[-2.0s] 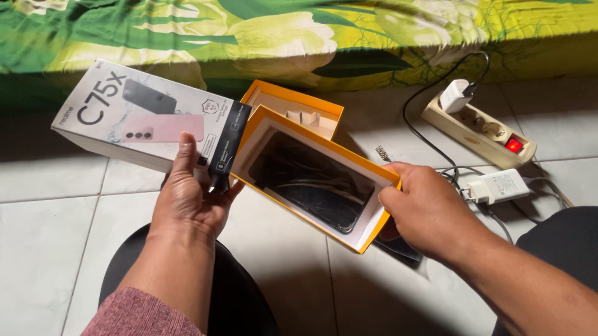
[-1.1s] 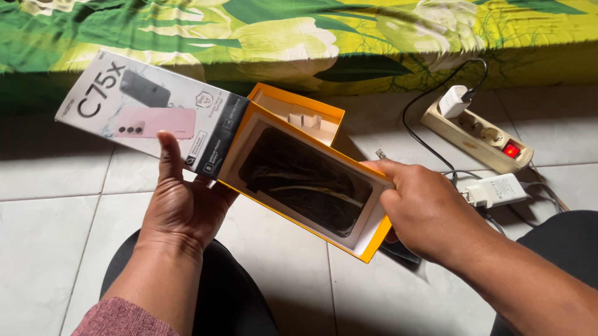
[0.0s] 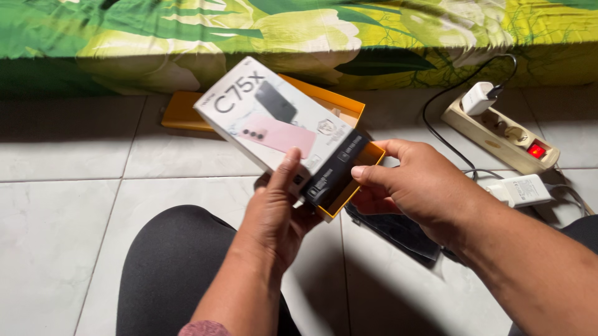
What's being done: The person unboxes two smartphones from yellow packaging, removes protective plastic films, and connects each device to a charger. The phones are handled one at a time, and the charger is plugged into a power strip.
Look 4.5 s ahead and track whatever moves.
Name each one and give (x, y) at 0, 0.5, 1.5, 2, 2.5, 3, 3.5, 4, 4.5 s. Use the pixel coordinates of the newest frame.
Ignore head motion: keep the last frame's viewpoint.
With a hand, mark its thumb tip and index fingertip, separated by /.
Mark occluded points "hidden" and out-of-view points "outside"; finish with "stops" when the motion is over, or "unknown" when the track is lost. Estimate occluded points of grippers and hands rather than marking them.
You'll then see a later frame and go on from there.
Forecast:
white C75x box sleeve: (282, 133) (284, 136) (226, 157) (238, 150) (255, 149) stops
yellow box tray: (353, 179) (346, 186) (280, 179) (275, 193) (297, 177) stops
black phone in plastic film: (397, 233) (397, 233) (397, 233) (397, 233) (397, 233) (459, 175) (453, 168) (436, 152) (471, 115)
black charging cable: (443, 142) (443, 142) (443, 142) (443, 142) (482, 142) (487, 142) (484, 144) (480, 153) (467, 159)
left hand: (293, 149)/(302, 158) (308, 154)/(323, 169) (241, 181)/(244, 185) (312, 165)/(288, 160) (351, 186)/(345, 183) (356, 189)/(341, 185) (342, 174)/(350, 179) (329, 157)/(339, 157) (346, 141)/(353, 142)
right hand: (354, 164)/(350, 162) (352, 158)/(353, 159) (358, 178)/(359, 174) (435, 212)/(441, 201) (449, 253)/(455, 238) (449, 245)/(458, 240) (448, 235)/(455, 235) (452, 239)/(459, 238) (466, 198)/(475, 181)

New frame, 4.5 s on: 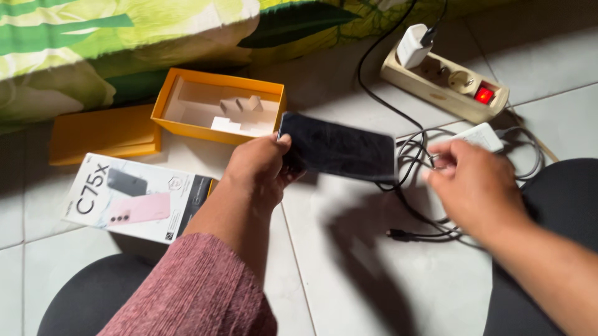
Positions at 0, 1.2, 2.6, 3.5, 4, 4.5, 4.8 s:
black phone in plastic film: (338, 147) (351, 83) (275, 119) (209, 129) (204, 119) (188, 136) (290, 161)
white charger adapter: (413, 47) (418, 56) hidden (438, 192) stops
black charging cable: (419, 129) (416, 139) (403, 162) stops
left hand: (285, 135)/(294, 134) (303, 78)/(300, 75) (210, 114)/(223, 107) (139, 90)/(132, 93) (153, 110)/(148, 103) (108, 86)/(134, 96) (112, 110)/(99, 96)
right hand: (424, 173)/(432, 151) (408, 80)/(441, 64) (356, 120)/(350, 124) (303, 122)/(301, 129) (301, 124)/(301, 120) (290, 138)/(297, 115) (303, 132)/(318, 104)

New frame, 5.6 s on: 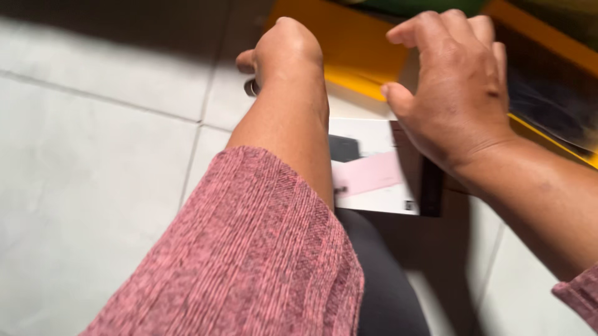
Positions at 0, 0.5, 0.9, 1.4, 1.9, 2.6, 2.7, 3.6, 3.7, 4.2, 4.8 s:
white C75x box sleeve: (364, 168) (364, 168) (364, 168) (364, 168) (364, 168) (364, 168) (364, 168) (364, 168) (364, 168) (330, 134) (373, 120)
yellow box tray: (378, 144) (378, 144) (378, 144) (378, 144) (378, 144) (378, 144) (378, 144) (378, 144) (378, 144) (395, 126) (450, 123)
flat yellow box lid insert: (350, 45) (342, 52) (336, 56) (349, 47) (428, 53) (418, 61) (422, 62) (458, 66) stops
left hand: (284, 31)/(243, 66) (278, 41)/(241, 37) (275, 50)/(272, 56) (279, 54)/(284, 60) (348, 48)/(345, 59) (354, 93)/(330, 59) (358, 110)/(336, 66) (368, 126)/(345, 96) (338, 125)/(315, 98) (253, 149)/(243, 153) (313, 143)/(305, 143)
right hand: (390, 89)/(398, 41) (377, 120)/(395, 44) (377, 119)/(374, 48) (403, 106)/(393, 35) (465, 116)/(467, 49) (443, 126)/(443, 67) (443, 129)/(448, 66) (511, 207)/(521, 160) (488, 204)/(497, 159) (378, 160)/(396, 126) (420, 156)/(432, 142)

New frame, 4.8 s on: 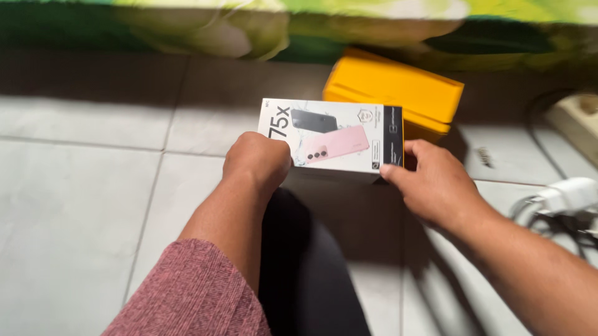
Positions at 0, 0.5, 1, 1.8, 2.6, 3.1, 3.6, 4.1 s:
white C75x box sleeve: (332, 137) (412, 180) (418, 192) (412, 196) (370, 179) (339, 173) (278, 163) (278, 163)
yellow box tray: (403, 140) (497, 190) (505, 207) (504, 214) (517, 211) (514, 212) (520, 215) (520, 243)
black phone in film with side tab: hidden hidden hidden hidden (465, 208) (451, 205) (450, 206) (459, 206)
left hand: (281, 159)/(275, 160) (352, 194)/(342, 195) (357, 194)/(335, 184) (346, 188)/(336, 197) (306, 168)/(304, 173) (271, 167)/(274, 169) (275, 160)/(240, 162) (421, 175)/(415, 175)
right hand: (384, 170)/(397, 155) (468, 221)/(474, 208) (469, 236)/(476, 216) (487, 223)/(482, 220) (545, 233)/(542, 224) (546, 234)/(545, 227) (548, 232)/(555, 222) (488, 230)/(499, 212)

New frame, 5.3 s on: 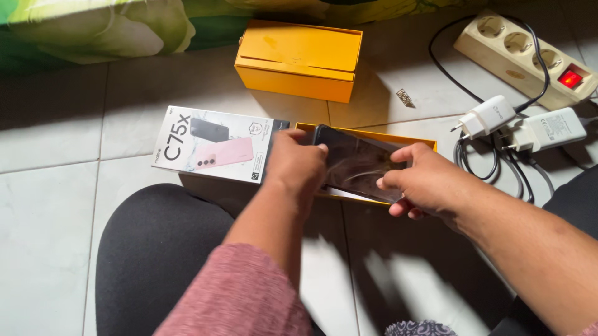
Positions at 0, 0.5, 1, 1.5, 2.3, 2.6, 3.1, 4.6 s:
black phone in film with side tab: (360, 165) (358, 149) (428, 140) (415, 177) (449, 188) (430, 165) (408, 156) (466, 182)
left hand: (325, 148)/(304, 135) (293, 128)/(305, 126) (360, 80)/(377, 83) (401, 153)/(405, 154) (451, 162)/(455, 156) (426, 138)/(431, 134) (400, 125)/(402, 127) (416, 109)/(418, 102)
right hand: (379, 179)/(394, 161) (422, 133)/(419, 151) (477, 157)/(446, 162) (451, 182)/(443, 201) (499, 103)/(492, 106) (499, 110)/(486, 108) (486, 159)/(478, 68) (484, 109)/(457, 127)

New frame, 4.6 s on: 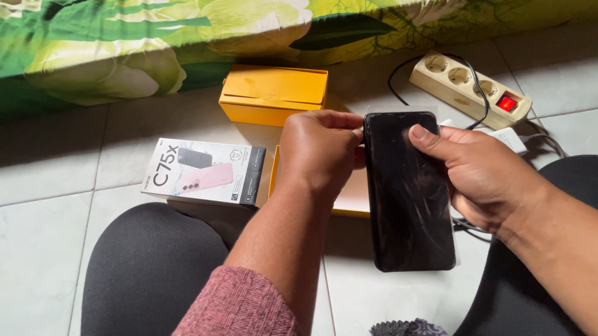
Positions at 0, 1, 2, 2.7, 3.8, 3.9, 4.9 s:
black phone in film with side tab: (409, 191) (410, 191) (417, 193) (398, 177) (394, 134) (401, 129) (411, 116)
white charger adapter: (447, 124) (447, 124) hidden (437, 132) (475, 94) (493, 75) (481, 70)
black charging cable: (402, 100) (402, 100) (402, 100) (414, 99) (496, 8) (499, 1) (474, 6)
left hand: (360, 129)/(363, 123) (348, 123)/(352, 128) (372, 117)/(371, 124) (365, 101)/(362, 140) (352, 75)/(364, 94) (357, 72)/(369, 91) (365, 64)/(374, 86)
right hand: (419, 128)/(402, 144) (419, 128)/(402, 142) (422, 131)/(404, 143) (452, 131)/(450, 149) (469, 94)/(491, 96) (490, 82)/(507, 76) (467, 93)/(501, 80)

